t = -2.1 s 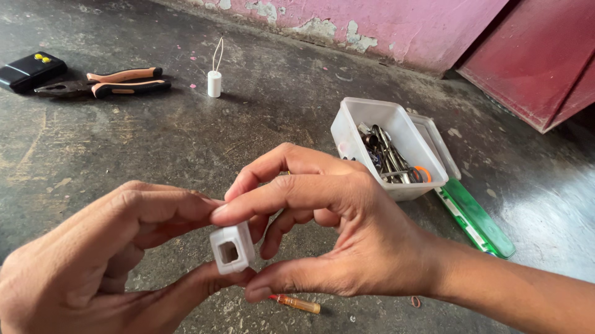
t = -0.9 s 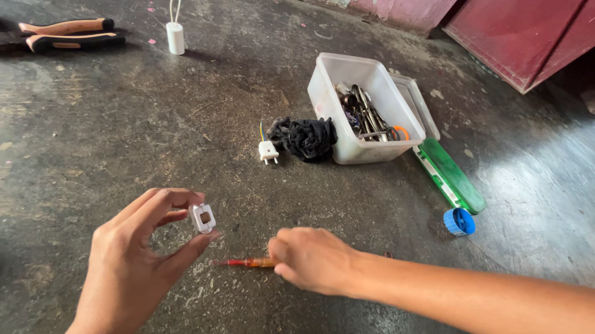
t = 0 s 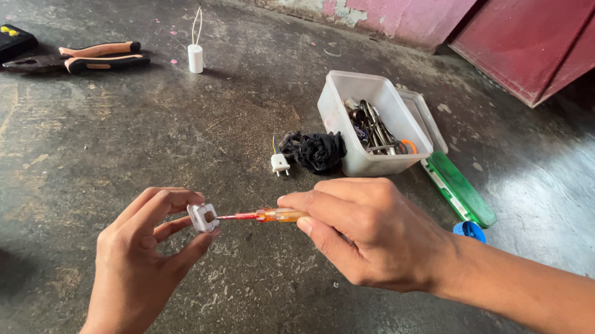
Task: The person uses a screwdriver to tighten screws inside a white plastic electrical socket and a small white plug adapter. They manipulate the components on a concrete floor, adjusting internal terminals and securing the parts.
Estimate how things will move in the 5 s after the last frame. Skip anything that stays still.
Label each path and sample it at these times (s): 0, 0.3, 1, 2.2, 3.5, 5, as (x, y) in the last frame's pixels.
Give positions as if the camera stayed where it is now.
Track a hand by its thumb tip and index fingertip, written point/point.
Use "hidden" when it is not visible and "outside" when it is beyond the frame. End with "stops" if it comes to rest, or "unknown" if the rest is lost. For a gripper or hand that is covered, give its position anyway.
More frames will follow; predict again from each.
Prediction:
white plastic plug adapter: (204, 217) (196, 211) (199, 203) (199, 218) (160, 235) (158, 237)
red and amber screwdriver: (265, 215) (244, 204) (244, 189) (236, 211) (182, 239) (185, 225)
left hand: (212, 229)/(204, 198) (204, 226)/(198, 190) (204, 219)/(207, 186) (205, 237)/(209, 202) (133, 214)/(168, 217) (139, 215)/(162, 224)
right hand: (309, 225)/(286, 201) (273, 213)/(261, 190) (261, 182)/(263, 188) (254, 207)/(245, 204) (201, 248)/(194, 230) (196, 217)/(206, 228)

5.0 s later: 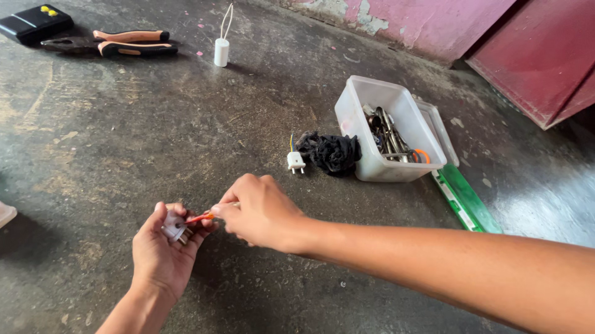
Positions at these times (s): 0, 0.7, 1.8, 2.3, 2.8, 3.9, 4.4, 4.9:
white plastic plug adapter: (175, 225) (175, 224) (183, 221) (178, 222) (174, 224) (150, 123) (187, 91) (201, 98)
red and amber screwdriver: (210, 215) (195, 218) (202, 220) (202, 221) hidden (236, 129) (267, 118) (271, 109)
left hand: (159, 202)/(180, 213) (159, 201)/(178, 211) (174, 196)/(190, 208) (166, 201)/(184, 211) (166, 201)/(178, 209) (136, 61)/(173, 99) (147, 26)/(207, 61) (159, 41)/(229, 71)
right hand: (216, 209)/(224, 220) (202, 219)/(216, 221) (208, 209)/(224, 218) (205, 211)/(218, 222) (206, 229)/(211, 223) (253, 166)/(246, 139) (285, 112)/(268, 142) (311, 142)/(286, 94)

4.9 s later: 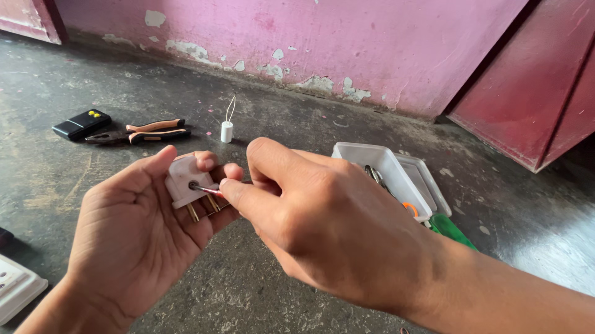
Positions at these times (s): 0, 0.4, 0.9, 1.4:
white plastic plug adapter: (188, 181) (190, 177) (175, 160) (173, 167)
red and amber screwdriver: (218, 193) (214, 188) (198, 173) (256, 187)
left hand: (161, 149)/(207, 162) (158, 150)/(197, 149) (144, 133)/(182, 139) (148, 145)/(185, 151)
right hand: (247, 211)/(227, 184) (259, 214)/(245, 181) (234, 194)/(213, 164) (218, 185)/(218, 180)

